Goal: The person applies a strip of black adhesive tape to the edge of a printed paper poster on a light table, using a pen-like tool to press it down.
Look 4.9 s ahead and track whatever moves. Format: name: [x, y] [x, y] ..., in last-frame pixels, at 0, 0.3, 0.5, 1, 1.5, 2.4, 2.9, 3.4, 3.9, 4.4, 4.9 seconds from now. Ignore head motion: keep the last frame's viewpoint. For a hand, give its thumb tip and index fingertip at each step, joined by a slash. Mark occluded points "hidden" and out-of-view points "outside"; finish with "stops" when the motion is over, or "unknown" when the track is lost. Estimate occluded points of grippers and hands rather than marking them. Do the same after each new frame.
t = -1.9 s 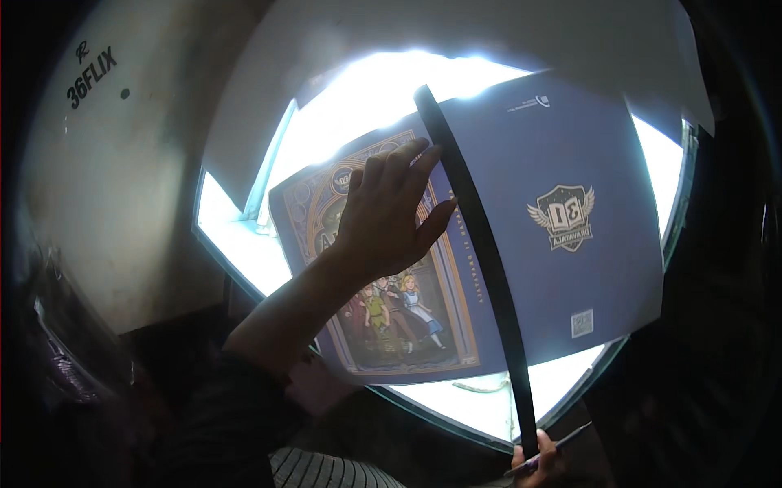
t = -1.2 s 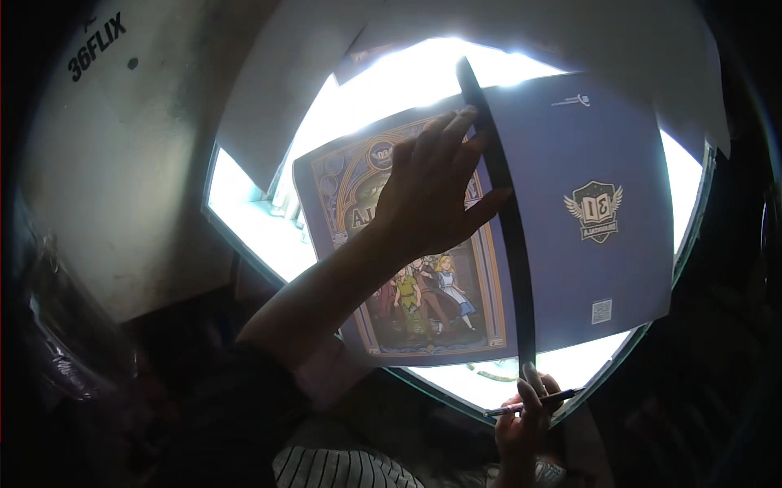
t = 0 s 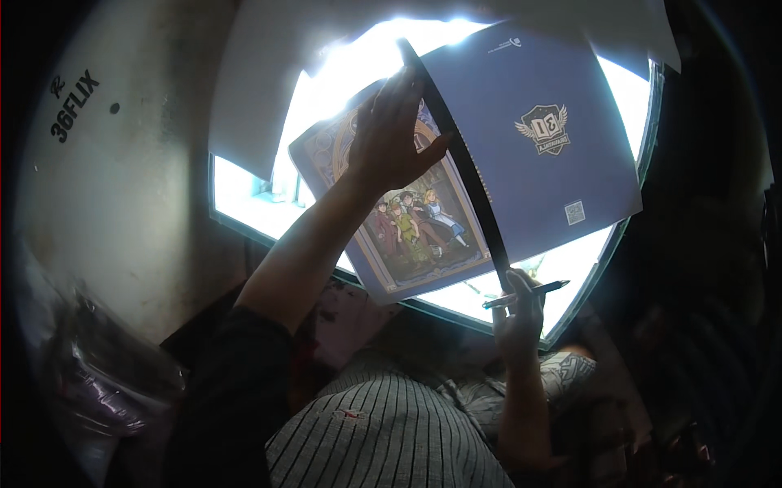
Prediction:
long black strip: [467, 168] [466, 172] [470, 172] [471, 175] [467, 180] [468, 175] [471, 178] [476, 181] [473, 182] [475, 178] [469, 168]
dark pen-like tool: [527, 294] [528, 293] [528, 294] [530, 296] [532, 291] [528, 294] [531, 293] [532, 295] [528, 290] [543, 141] [455, 67]
right hand: [499, 297]/[509, 272] [498, 297]/[510, 271] [497, 298]/[511, 271] [502, 298]/[515, 273] [502, 292]/[522, 266] [501, 293]/[515, 269] [501, 292]/[517, 273] [504, 292]/[518, 274] [497, 293]/[514, 272] [541, 151]/[540, 131] [433, 60]/[439, 57]

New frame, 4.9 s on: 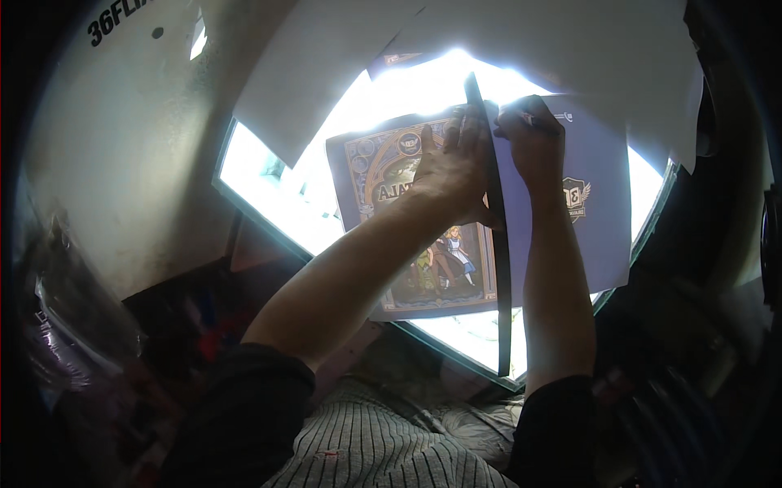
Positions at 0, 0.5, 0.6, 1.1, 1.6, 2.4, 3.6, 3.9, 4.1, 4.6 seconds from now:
long black strip: [497, 213] [498, 224] [501, 226] [488, 227] [487, 221] [485, 236] [491, 243] [496, 234] [490, 223] [492, 222]
dark pen-like tool: [516, 120] [534, 386] [545, 390] [506, 365] [507, 364] [504, 361] [512, 364] [560, 254] [518, 127] [520, 190]
left hand: [498, 222]/[482, 114] [494, 220]/[479, 111] [498, 212]/[487, 109] [475, 178]/[476, 119] [474, 182]/[475, 122] [476, 186]/[473, 115] [486, 194]/[478, 115] [492, 202]/[478, 107] [486, 198]/[472, 103] [485, 197]/[468, 105]
right hand: [500, 106]/[504, 105] [527, 370]/[532, 374] [530, 376]/[536, 377] [492, 361]/[506, 349] [492, 361]/[505, 349] [487, 358]/[503, 348] [496, 359]/[516, 348] [559, 254]/[567, 245] [512, 121]/[520, 118] [509, 184]/[519, 183]

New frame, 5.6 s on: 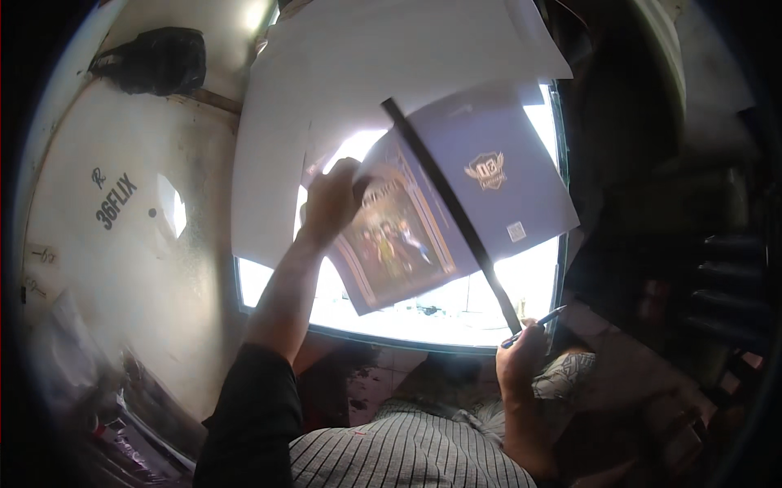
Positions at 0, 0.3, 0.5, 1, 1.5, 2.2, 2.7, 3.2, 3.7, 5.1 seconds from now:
blue illustrated cover sheet: [434, 198] [414, 73] [412, 60] stops
blue illustrated cover sheet: hidden hidden hidden [270, 200] [330, 228] [399, 256] [403, 258] stops
long black strip: [456, 210] [531, 191] [554, 196] [521, 186] [492, 219] [475, 239] [473, 226] [472, 227] [471, 226] [468, 253]
dark pen-like tool: [533, 326] [552, 324] [555, 331] [549, 339] [543, 347] [529, 346] [525, 336] [519, 344] [518, 345] [514, 360]
left hand: [369, 174]/[355, 166] [347, 24]/outside [425, 105]/[386, 73] [273, 193]/[251, 181] [395, 266]/[371, 228] [438, 193]/[428, 159] [451, 169]/[436, 139] [448, 168]/[432, 136] [447, 167]/[432, 135] [442, 195]/[422, 125]
right hand: [518, 331]/[525, 319] [529, 326]/[547, 312] [540, 332]/[560, 314] [528, 330]/[543, 320] [511, 346]/[528, 338] [497, 351]/[506, 345] [498, 342]/[511, 328] [498, 349]/[507, 333] [496, 349]/[506, 335] [494, 359]/[505, 348]

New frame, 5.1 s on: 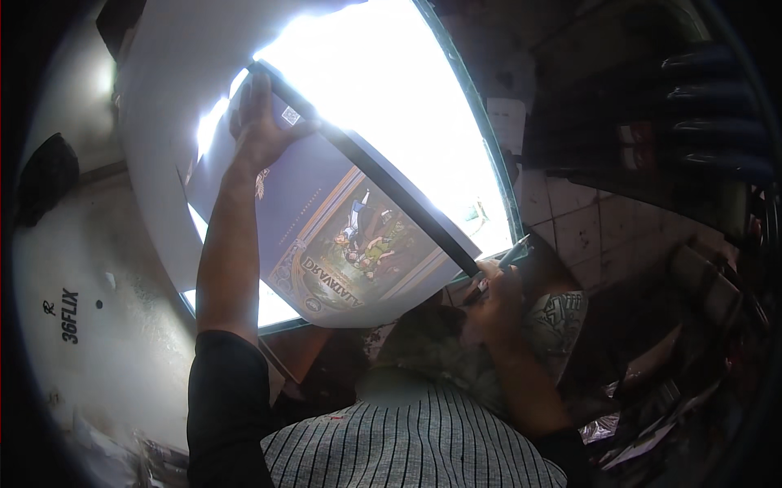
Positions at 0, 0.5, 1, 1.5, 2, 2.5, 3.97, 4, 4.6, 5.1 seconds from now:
long black strip: [370, 167] [373, 166] [373, 165] [373, 166] [373, 165] [374, 165] [360, 140] [360, 140] [366, 153] [376, 169]
dark pen-like tool: [499, 268] [501, 263] [502, 262] [503, 261] [502, 260] [503, 258] hidden hidden [513, 258] [505, 264]
right hand: [473, 277]/[478, 259] [473, 269]/[485, 252] [474, 269]/[487, 250] [472, 270]/[486, 251] [472, 269]/[486, 247] [474, 268]/[487, 246] [486, 265]/[496, 250] [486, 265]/[496, 250] [484, 265]/[493, 250] [475, 269]/[489, 253]

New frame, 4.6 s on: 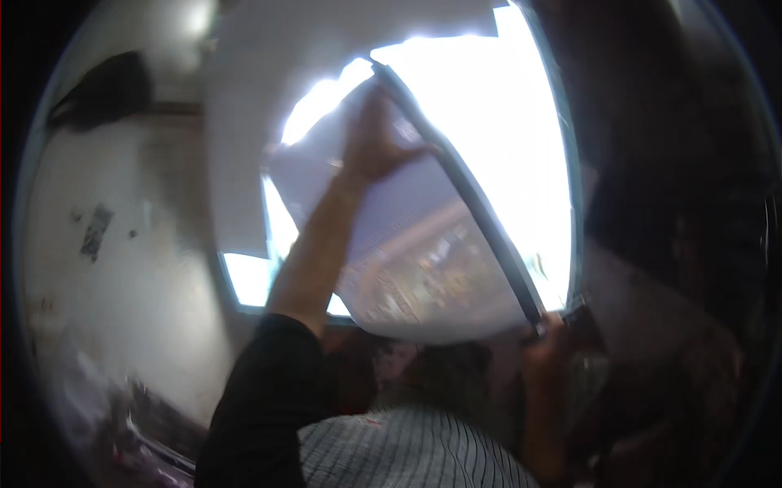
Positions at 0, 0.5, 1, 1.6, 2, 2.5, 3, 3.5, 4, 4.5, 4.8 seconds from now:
blue illustrated cover sheet: [385, 220] [385, 220] [385, 220] [385, 220] [385, 220] [385, 220] [448, 195] [449, 182] stops
long black strip: [466, 185] [467, 202] [463, 185] [456, 163] [464, 172] [462, 186] [543, 166] [495, 188] [462, 197] stops
dark pen-like tool: [560, 320] [552, 323] [579, 268] [418, 61] [525, 221] [584, 303] [605, 283] [587, 293] [565, 305] stops
right hand: [532, 319]/[544, 308] [524, 321]/[541, 309] [574, 257]/[575, 240] [395, 56]/[402, 51] [512, 216]/[517, 212] [530, 308]/[573, 283] [584, 277]/[595, 266] [554, 293]/[571, 283] [532, 305]/[544, 293] [535, 307]/[540, 299] [534, 307]/[539, 301]

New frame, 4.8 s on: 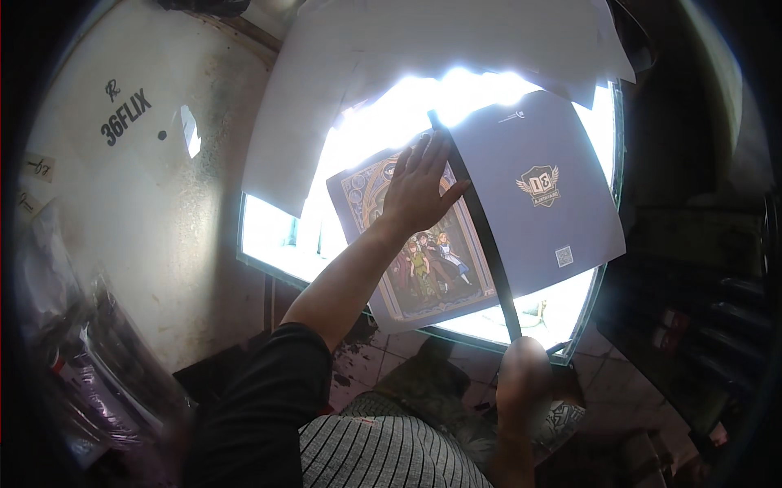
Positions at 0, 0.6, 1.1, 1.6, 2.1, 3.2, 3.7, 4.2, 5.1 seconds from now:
long black strip: [481, 224] [486, 242] [486, 244] [484, 243] [482, 240] [487, 252] [487, 238] [490, 242] [483, 243]
dark pen-like tool: [536, 357] [532, 357] [534, 357] [535, 357] [531, 356] [582, 274] [476, 130] [552, 371] [524, 371]
left hand: [466, 181]/[444, 136] [476, 213]/[447, 133] [474, 214]/[445, 132] unknown
right hand: [512, 350]/[519, 346] [511, 355]/[520, 343] [512, 353]/[522, 340] [513, 352]/[523, 340] [510, 352]/[518, 341] [579, 276]/[586, 258] [459, 121]/[460, 116] [536, 362]/[542, 356] [518, 374]/[523, 345]

